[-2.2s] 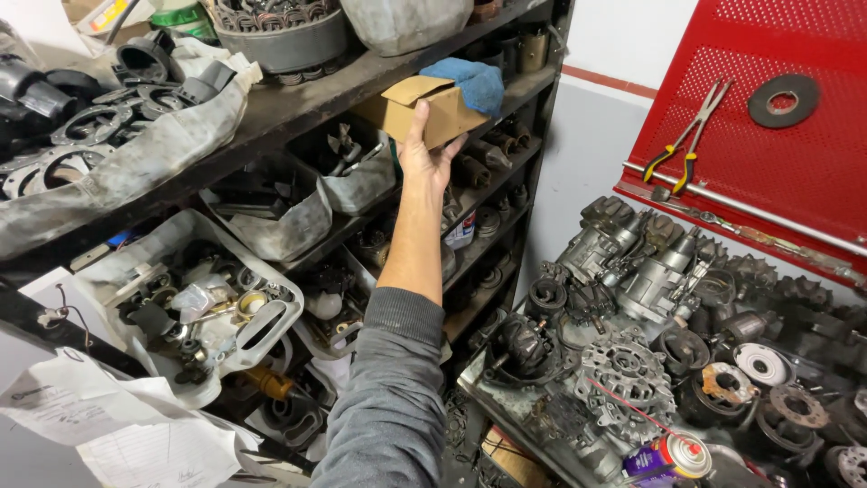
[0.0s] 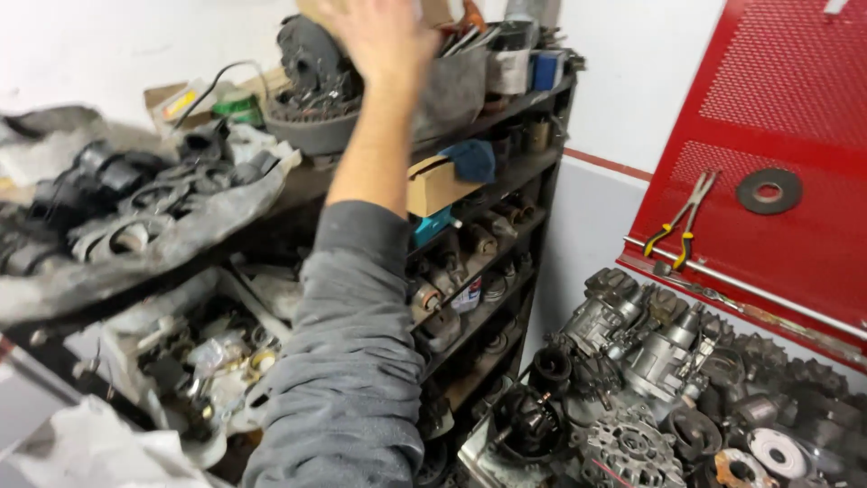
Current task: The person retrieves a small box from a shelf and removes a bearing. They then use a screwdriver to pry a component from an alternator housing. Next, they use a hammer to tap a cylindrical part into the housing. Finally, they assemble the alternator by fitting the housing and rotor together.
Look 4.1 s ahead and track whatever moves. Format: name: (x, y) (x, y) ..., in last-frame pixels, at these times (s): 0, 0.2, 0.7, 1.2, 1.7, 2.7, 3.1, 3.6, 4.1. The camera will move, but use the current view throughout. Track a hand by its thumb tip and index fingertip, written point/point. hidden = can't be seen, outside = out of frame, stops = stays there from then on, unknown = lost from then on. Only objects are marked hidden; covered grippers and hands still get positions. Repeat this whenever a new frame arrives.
large cardboard box with lid: (420, 14) outside (603, 266) outside outside (771, 470) (755, 419) (786, 453) (795, 474)
left hand: (413, 29)/outside (401, 10)/outside (520, 113)/(539, 47) outside outside (664, 471)/(676, 425) (669, 440)/(640, 379) (707, 431)/(706, 404) (728, 453)/(726, 429)

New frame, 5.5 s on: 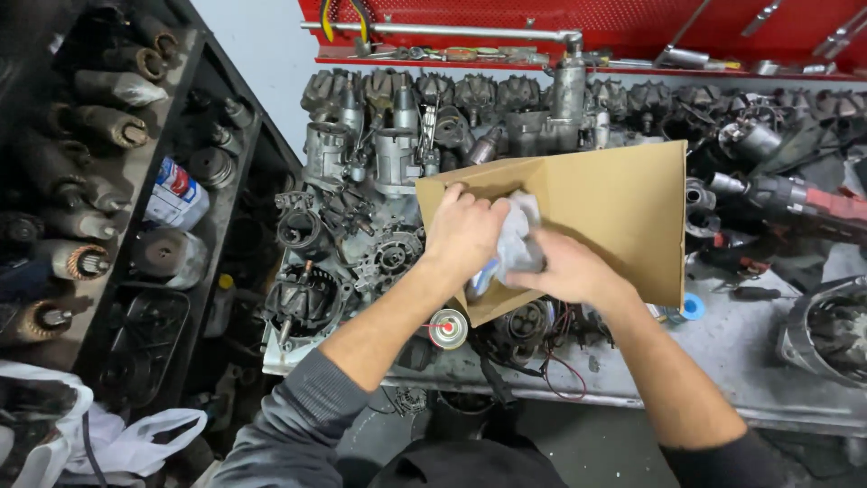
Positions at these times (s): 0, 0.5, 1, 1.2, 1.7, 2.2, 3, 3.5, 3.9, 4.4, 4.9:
large cardboard box with lid: (542, 237) (529, 226) (526, 234) (513, 242) (523, 262) (523, 262) (402, 128) (383, 183) stops
clear plastic pack of small boxes: (488, 271) (513, 243) (435, 220) (432, 271) (470, 409) (540, 302) hidden hidden hidden hidden hidden
white plastic bag: (519, 233) (501, 209) (513, 203) (496, 228) (487, 274) (487, 274) hidden hidden hidden hidden hidden
small blue and red SKF box: hidden hidden hidden hidden (484, 436) (695, 443) (639, 457) outside outside outside outside
left hand: (493, 241)/(492, 223) (490, 260)/(492, 242) (410, 262)/(404, 242) (403, 306)/(402, 291) (438, 436)/(470, 440) (491, 333)/(509, 282) (350, 144)/(330, 151) (337, 188)/(314, 178) outside outside outside
right hand: (512, 275)/(524, 235) (518, 219)/(539, 190) (507, 228)/(538, 166) (498, 244)/(524, 186) (499, 452)/(494, 388) outside/(699, 415) (661, 452)/(631, 433) outside/(658, 474) outside outside outside

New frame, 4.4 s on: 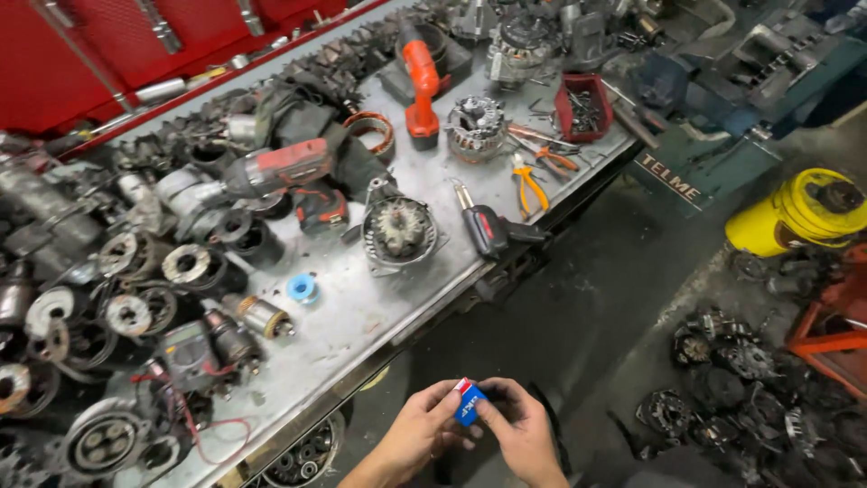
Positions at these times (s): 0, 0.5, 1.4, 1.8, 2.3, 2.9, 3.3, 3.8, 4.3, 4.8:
small blue and red SKF box: (467, 401) (510, 299) (500, 184) (309, 257) (342, 269) (388, 285) (381, 278) stops
black-handled screwdriver: (352, 233) (352, 233) (352, 233) (352, 233) (354, 244) (416, 261) (471, 278) (458, 286) (452, 284) (449, 282)
left hand: (455, 390)/(473, 388) (501, 296)/(504, 293) (490, 191)/(491, 189) (319, 250)/(311, 249) (353, 254)/(336, 252) (406, 278)/(389, 265) (416, 287)/(392, 269) (412, 272)/(382, 258) (403, 270)/(372, 259) (410, 272)/(384, 261)
right hand: (476, 408)/(476, 392) (520, 301)/(525, 276) (509, 191)/(516, 169) (522, 210)/(520, 203) (518, 248)/(518, 242) (417, 264)/(406, 257) (464, 283)/(455, 264) (452, 291)/(441, 265) stops

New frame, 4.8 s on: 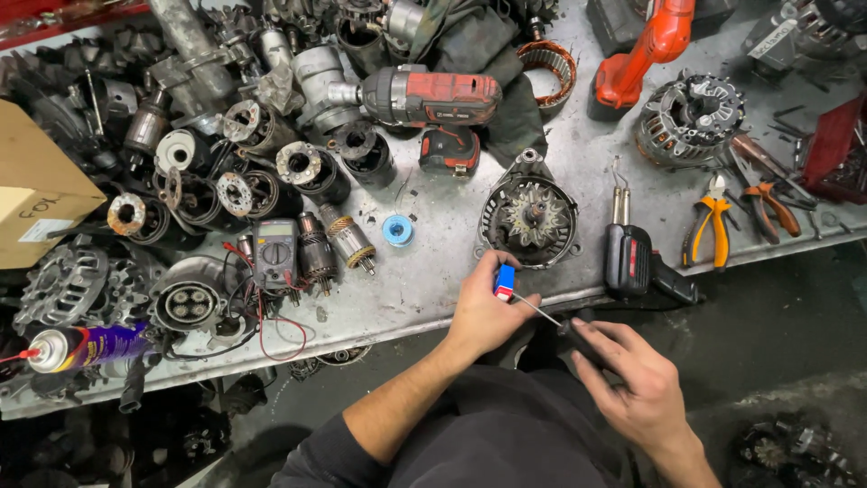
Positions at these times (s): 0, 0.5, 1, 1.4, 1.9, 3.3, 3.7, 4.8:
small blue and red SKF box: (505, 282) (504, 280) (501, 271) (495, 272) (512, 283) (518, 272) (450, 272) (535, 289)
black-handled screwdriver: (578, 338) (572, 337) (566, 345) (561, 339) (547, 333) (557, 285) (715, 216) hidden
left hand: (537, 298)/(513, 267) (537, 296)/(512, 276) (509, 278)/(497, 247) (503, 279)/(493, 251) (528, 276)/(513, 250) (521, 285)/(508, 271) (458, 270)/(456, 270) (506, 260)/(542, 267)
right hand: (577, 358)/(580, 324) (572, 357)/(574, 323) (563, 358)/(567, 325) (557, 352)/(558, 317) (539, 343)/(546, 321) (555, 292)/(571, 276) (701, 224)/(742, 216) (521, 317)/(539, 266)

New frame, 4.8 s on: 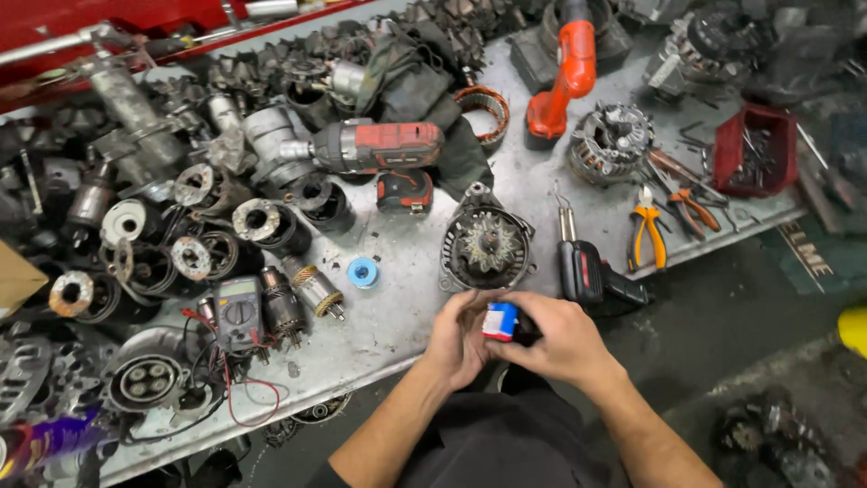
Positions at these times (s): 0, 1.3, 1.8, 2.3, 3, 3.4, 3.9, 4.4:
small blue and red SKF box: (500, 321) (537, 255) (544, 177) stops
black-handled screwdriver: hidden hidden hidden (626, 207) (556, 308) (576, 318) (575, 320) (569, 299)
small metal bearing: hidden (478, 312) (469, 310) (477, 302) (505, 303) (507, 301) (504, 314) (498, 296)
left hand: (473, 293)/(507, 294) (477, 285)/(491, 288) (465, 302)/(463, 290) (463, 290)/(472, 275) (489, 288)/(505, 274) (490, 289)/(507, 276) (491, 293)/(507, 281) (481, 302)/(496, 273)
right hand: (494, 347)/(503, 295) (523, 271)/(542, 238) (539, 227)/(530, 207) (603, 207)/(619, 196) (555, 319)/(588, 292) (548, 327)/(582, 297) (553, 320)/(580, 293) (568, 301)/(594, 277)

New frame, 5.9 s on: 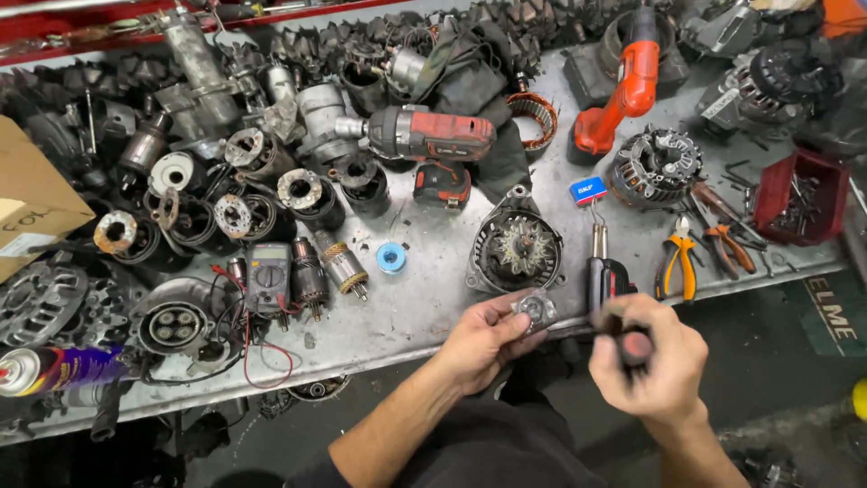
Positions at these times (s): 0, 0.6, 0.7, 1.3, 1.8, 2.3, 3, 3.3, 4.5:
black-handled screwdriver: (626, 342) (561, 357) (557, 355) (583, 355) (572, 386) (617, 371) (584, 367) (589, 360) (557, 334)
small metal bearing: (535, 310) (528, 322) (529, 322) (537, 335) (544, 342) (529, 365) (535, 360) (544, 351) (553, 281)
left hand: (526, 316)/(539, 295) (527, 330)/(538, 310) (528, 334)/(538, 316) (532, 344)/(542, 323) (534, 351)/(543, 321) (531, 374)/(534, 350) (525, 363)/(540, 347) (533, 342)/(531, 342) (522, 359)/(531, 355)
right hand: (601, 332)/(622, 316) (546, 356)/(532, 314) (548, 362)/(534, 323) (547, 359)/(547, 344) (553, 370)/(554, 355) (558, 396)/(543, 377) (554, 365)/(553, 353) (555, 356)/(553, 344) (571, 291)/(559, 287)

